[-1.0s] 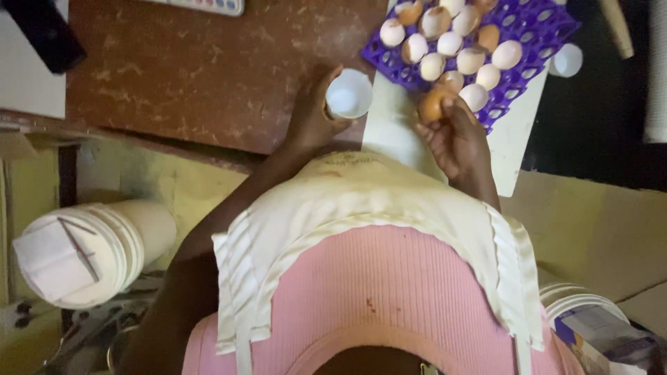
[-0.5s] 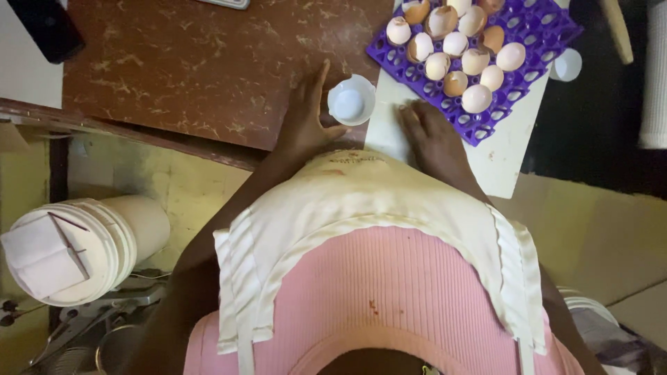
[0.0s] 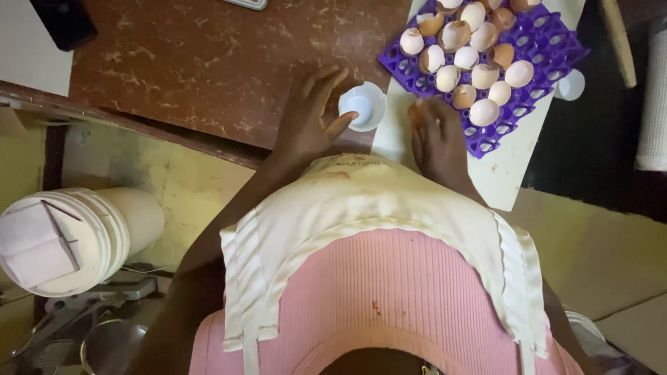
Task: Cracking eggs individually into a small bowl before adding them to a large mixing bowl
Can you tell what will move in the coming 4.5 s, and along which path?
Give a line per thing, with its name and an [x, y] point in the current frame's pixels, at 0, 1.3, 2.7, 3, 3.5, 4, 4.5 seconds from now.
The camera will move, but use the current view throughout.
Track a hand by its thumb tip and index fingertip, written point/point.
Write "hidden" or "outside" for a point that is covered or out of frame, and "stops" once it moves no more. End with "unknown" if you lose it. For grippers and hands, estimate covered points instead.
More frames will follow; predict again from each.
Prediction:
brown egg: [416, 117] [364, 99] [371, 105] [530, 69] [516, 75] [562, 134] [614, 231]
purple egg tray with eggshells: [483, 65] [483, 65] [483, 65] [483, 65] [470, 66] [520, 114] [593, 204]
left hand: [354, 115]/[346, 72] [367, 104]/[368, 81] [360, 110]/[354, 97] [355, 110]/[352, 92] [340, 107]/[339, 95] [335, 111]/[335, 101] [338, 122]/[334, 104]
right hand: [413, 119]/[417, 103] [367, 107]/[368, 80] [372, 118]/[379, 90] [512, 75]/[544, 52] [544, 103]/[545, 100] [581, 145]/[567, 145] [605, 242]/[605, 223]

